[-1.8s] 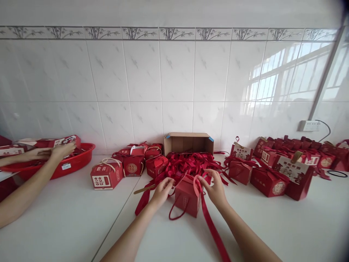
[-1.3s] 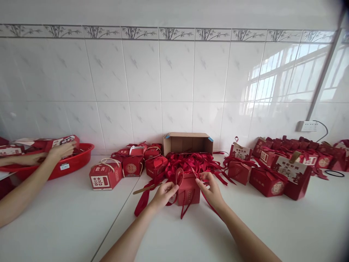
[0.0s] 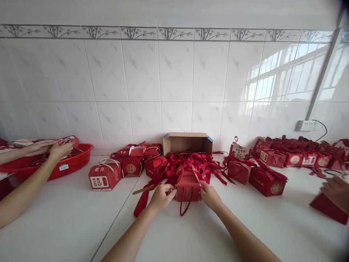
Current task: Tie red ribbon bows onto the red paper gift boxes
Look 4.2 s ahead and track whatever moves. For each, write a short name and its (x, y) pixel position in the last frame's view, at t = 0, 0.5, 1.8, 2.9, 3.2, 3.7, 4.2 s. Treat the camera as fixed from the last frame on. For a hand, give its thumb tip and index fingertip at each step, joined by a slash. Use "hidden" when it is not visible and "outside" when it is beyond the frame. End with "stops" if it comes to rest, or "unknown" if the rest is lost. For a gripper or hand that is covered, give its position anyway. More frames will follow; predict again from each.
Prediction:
red satin ribbon: (193, 175) (193, 175) (176, 158) (197, 156) (199, 157) (200, 157) (190, 139)
left hand: (175, 189)/(175, 195) (174, 188)/(174, 180) (174, 139)/(177, 142) (180, 137)/(185, 138) (180, 136)/(185, 139) (179, 136)/(185, 139) (189, 141)/(192, 152)
right hand: (199, 187)/(194, 184) (200, 189)/(197, 178) (194, 146)/(203, 154) (197, 141)/(193, 140) (200, 140)/(196, 139) (202, 140)/(197, 138) (197, 142)/(191, 140)

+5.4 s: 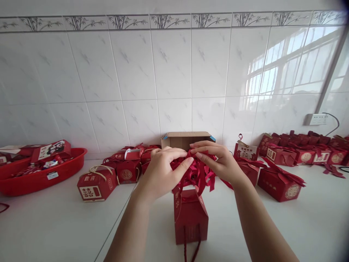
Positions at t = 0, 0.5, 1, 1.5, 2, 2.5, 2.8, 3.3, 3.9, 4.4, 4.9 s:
red paper gift box with cord handle: (191, 218) (191, 223) (196, 223) (196, 227) (198, 239) (200, 245) (199, 255) (205, 256) outside outside outside
red satin ribbon: (191, 157) (192, 186) (193, 199) (193, 200) (194, 210) (196, 219) (197, 233) (195, 217) (203, 231) (201, 239) (206, 248)
left hand: (193, 159)/(194, 163) (141, 195)/(145, 180) (165, 206)/(165, 204) (186, 205)/(188, 197) (189, 220)/(185, 196) (185, 217)/(176, 216) (174, 242)/(171, 243) (180, 229)/(189, 216) (192, 229)/(201, 227) (193, 247)/(201, 226) (198, 254)/(213, 250)
right hand: (198, 155)/(189, 154) (234, 180)/(228, 181) (216, 198)/(214, 185) (199, 210)/(195, 202) (203, 215)/(208, 206) (209, 221)/(221, 219) (221, 234)/(233, 257) (222, 217)/(218, 226) (219, 219)/(217, 231) (198, 247)/(206, 250) (211, 255)/(211, 258)

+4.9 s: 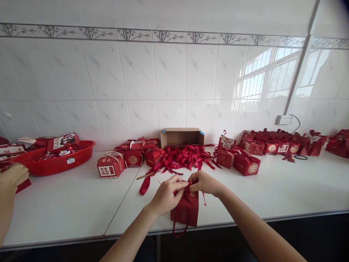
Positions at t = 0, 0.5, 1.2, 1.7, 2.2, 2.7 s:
red satin ribbon: (189, 186) (185, 188) (185, 187) (183, 192) (185, 192) (184, 189)
left hand: (184, 188)/(192, 187) (173, 185)/(176, 187) (180, 181)/(184, 187) (171, 183)/(176, 187) (181, 181)/(178, 186) (178, 178)/(175, 183)
right hand: (191, 190)/(191, 191) (197, 189)/(198, 190) (196, 189)/(197, 191) (199, 198)/(198, 199) (199, 202)/(198, 204) (198, 202)/(196, 204)

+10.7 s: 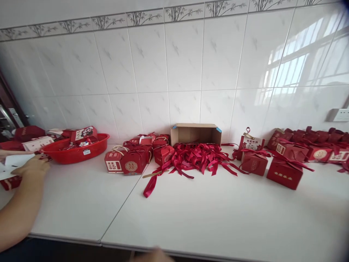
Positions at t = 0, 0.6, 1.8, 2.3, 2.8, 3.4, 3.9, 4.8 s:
red paper gift box with gold lettering: (163, 154) (160, 153) (199, 189) (193, 181) (192, 184) (191, 188) (191, 190) (190, 192)
red satin ribbon: hidden hidden hidden (221, 160) (227, 190) (206, 170) (217, 203) (218, 206)
left hand: (151, 198)/(162, 187) (162, 156)/(153, 147) (196, 187)/(197, 170) (188, 176)/(187, 163) (186, 179)/(192, 171) (183, 183)/(194, 171) (185, 183)/(195, 173) (192, 175)/(194, 176)
right hand: (212, 207)/(206, 200) (196, 181)/(194, 183) (218, 174)/(216, 168) (223, 160)/(222, 162) (234, 138)/(237, 138) (200, 170)/(203, 169) (199, 174)/(201, 173) (196, 177)/(195, 177)

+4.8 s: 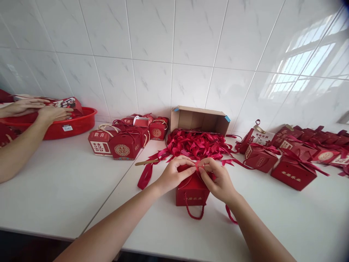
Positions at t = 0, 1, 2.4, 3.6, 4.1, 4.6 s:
red paper gift box with gold lettering: (192, 187) (192, 187) (200, 187) (199, 186) (198, 188) (192, 182)
red satin ribbon: (228, 210) (191, 161) (219, 193) (227, 209) (223, 208) (182, 161)
left hand: (196, 167)/(198, 169) (183, 153)/(184, 157) (189, 163)/(184, 170) (192, 163)/(189, 169) (192, 162)/(190, 165) (161, 163)/(163, 163)
right hand: (201, 171)/(200, 170) (196, 170)/(193, 167) (213, 158)/(213, 170) (197, 168)/(200, 181) (198, 165)/(201, 177) (204, 164)/(201, 158)

